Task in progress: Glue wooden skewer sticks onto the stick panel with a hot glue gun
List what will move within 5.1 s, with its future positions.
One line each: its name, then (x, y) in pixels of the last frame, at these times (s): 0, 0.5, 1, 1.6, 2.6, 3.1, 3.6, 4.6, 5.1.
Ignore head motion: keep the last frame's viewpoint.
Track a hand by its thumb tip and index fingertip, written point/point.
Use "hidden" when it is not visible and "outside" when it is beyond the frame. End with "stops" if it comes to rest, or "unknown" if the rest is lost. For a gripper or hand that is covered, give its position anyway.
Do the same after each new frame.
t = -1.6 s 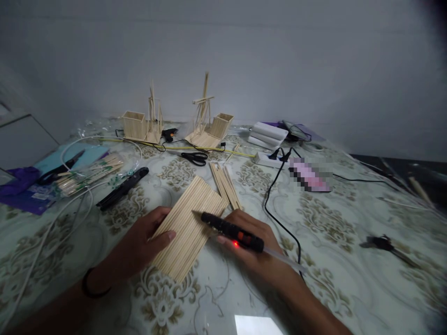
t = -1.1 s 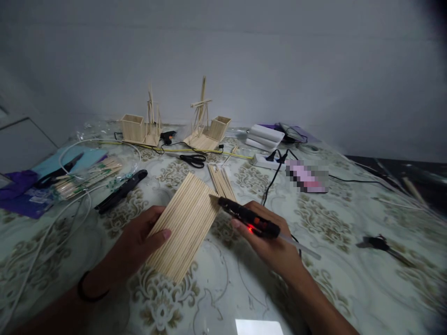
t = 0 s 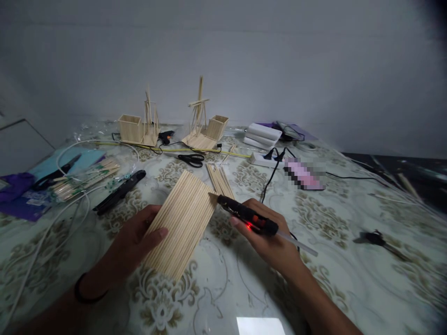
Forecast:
wooden stick panel: (180, 223) (179, 222) (178, 221) (179, 222) (177, 220) (177, 222) (176, 219) (179, 225) (174, 209)
black hot glue gun: (249, 217) (242, 225) (244, 224) (248, 217) (245, 220) (245, 221) (240, 228) (243, 218) (256, 205)
left hand: (169, 225)/(170, 218) (168, 225)/(169, 218) (168, 225)/(169, 216) (168, 225)/(169, 217) (166, 224)/(167, 215) (167, 224)/(167, 216) (165, 222)/(166, 213) (170, 227)/(171, 217) (170, 218)/(162, 205)
right hand: (227, 218)/(240, 228) (224, 224)/(238, 234) (225, 222)/(241, 235) (227, 219)/(243, 232) (227, 220)/(242, 232) (227, 221)/(243, 234) (222, 231)/(234, 239) (224, 218)/(240, 231) (234, 207)/(239, 215)

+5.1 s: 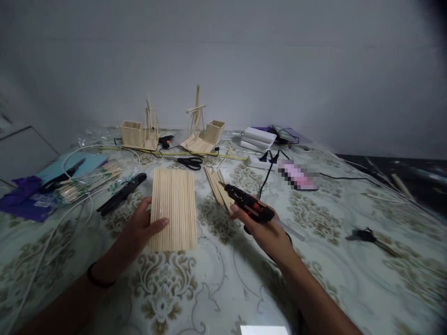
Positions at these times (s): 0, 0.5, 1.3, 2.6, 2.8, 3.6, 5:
wooden stick panel: (173, 208) (183, 207) (196, 216) (185, 222) (180, 218) (190, 203) (190, 205)
black hot glue gun: (250, 204) (241, 207) (253, 208) (224, 232) (222, 236) (228, 242) (230, 245)
left hand: (170, 217)/(163, 205) (186, 218)/(179, 203) (167, 201)/(168, 201) (195, 254)/(181, 201) (186, 244)/(176, 203) (174, 234)/(185, 203) (174, 235)/(187, 204)
right hand: (229, 206)/(234, 214) (219, 215)/(222, 219) (223, 217)/(232, 224) (202, 239)/(199, 238) (198, 246)/(192, 241) (203, 251)/(223, 259) (206, 253)/(210, 259)

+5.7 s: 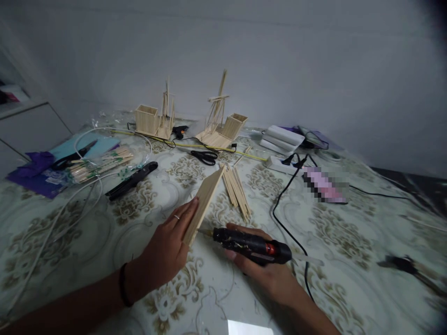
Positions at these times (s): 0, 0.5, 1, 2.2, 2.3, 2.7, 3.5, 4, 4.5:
wooden stick panel: (203, 202) (204, 202) (204, 204) (205, 205) (205, 206) (205, 205) (207, 208) stops
black hot glue gun: (253, 247) (256, 241) (259, 237) (262, 231) (263, 231) (264, 227) (268, 222) (272, 218) (271, 220)
left hand: (184, 231)/(202, 200) (185, 232)/(202, 200) (184, 235)/(202, 203) (182, 239)/(204, 205) (183, 239)/(204, 205) (184, 238)/(204, 204) (183, 240)/(206, 206) stops
right hand: (223, 247)/(227, 257) (227, 241)/(228, 237) (228, 235)/(241, 247) (234, 229)/(238, 244) (234, 228)/(237, 241) (235, 225)/(242, 240) (239, 218)/(243, 229) (243, 215)/(246, 226) (244, 216)/(250, 235)

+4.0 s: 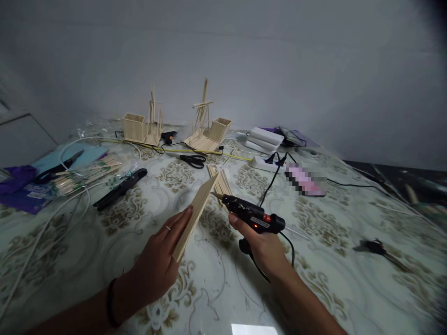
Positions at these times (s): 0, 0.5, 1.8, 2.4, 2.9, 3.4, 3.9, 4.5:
wooden stick panel: (195, 213) (195, 213) (197, 216) (199, 218) (199, 218) (199, 219) (190, 210) (182, 193)
black hot glue gun: (255, 216) (254, 217) (263, 210) (265, 208) (268, 206) (267, 205) (265, 195) (267, 203)
left hand: (176, 244)/(195, 210) (176, 247)/(194, 210) (175, 251)/(198, 213) (176, 251)/(199, 215) (176, 251)/(200, 216) (177, 250)/(199, 215) (181, 231)/(192, 210) (171, 207)/(173, 214)
right hand: (228, 215)/(232, 225) (229, 216)/(236, 233) (236, 206)/(234, 213) (239, 203)/(238, 211) (242, 201)/(240, 205) (242, 200)/(240, 206) (257, 202)/(260, 198) (229, 207)/(230, 209)

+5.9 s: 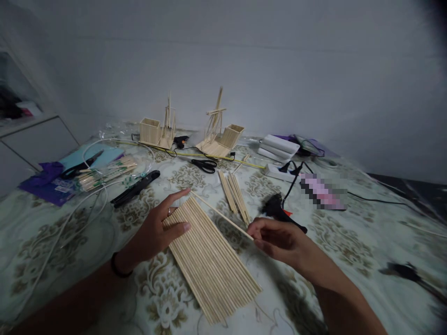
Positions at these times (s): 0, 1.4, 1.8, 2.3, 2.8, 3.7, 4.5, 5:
wooden stick panel: (209, 260) (207, 249) (208, 246) (208, 245) (209, 244) (205, 231) (202, 225) (200, 223)
wooden skewer stick: (223, 217) (224, 227) (222, 227) (222, 226) (222, 225) (214, 207) (211, 202) (208, 200)
left hand: (190, 222)/(188, 190) (187, 217)/(186, 190) (187, 217)/(184, 190) (186, 216)/(183, 190) (187, 215)/(184, 190) (182, 206)/(173, 181) (181, 204)/(171, 179) (180, 203)/(170, 179)
right hand: (250, 240)/(248, 241) (247, 249)/(237, 242) (246, 249)/(236, 242) (246, 249)/(234, 243) (246, 249)/(234, 242) (259, 232)/(247, 230) (249, 229)/(252, 240) (293, 220)/(286, 228)

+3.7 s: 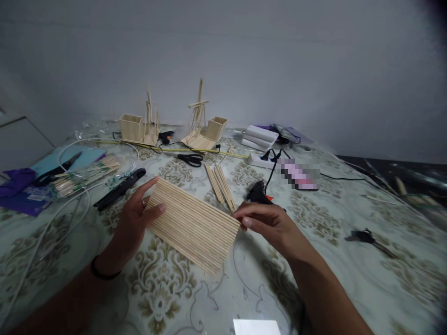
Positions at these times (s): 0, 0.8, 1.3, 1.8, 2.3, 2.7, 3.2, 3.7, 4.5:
wooden stick panel: (191, 224) (188, 219) (187, 217) (185, 215) (183, 213) (182, 211) (182, 210) (182, 211) (190, 219)
wooden skewer stick: (199, 200) (196, 196) (194, 194) (192, 191) (189, 189) (188, 187) (188, 187) (188, 187) (195, 193)
left hand: (167, 203)/(158, 178) (166, 200)/(155, 177) (165, 200)/(154, 176) (165, 198)/(152, 176) (163, 197)/(150, 175) (163, 197)/(150, 174) (163, 196)/(150, 175) (162, 195)/(150, 174) (166, 198)/(153, 176)
right hand: (240, 219)/(230, 219) (232, 217)/(236, 227) (268, 204)/(264, 212) (260, 203)/(260, 210) (242, 210)/(242, 199) (238, 207)/(237, 197) (236, 208)/(237, 199) (248, 195)/(245, 199) (237, 212)/(231, 208)

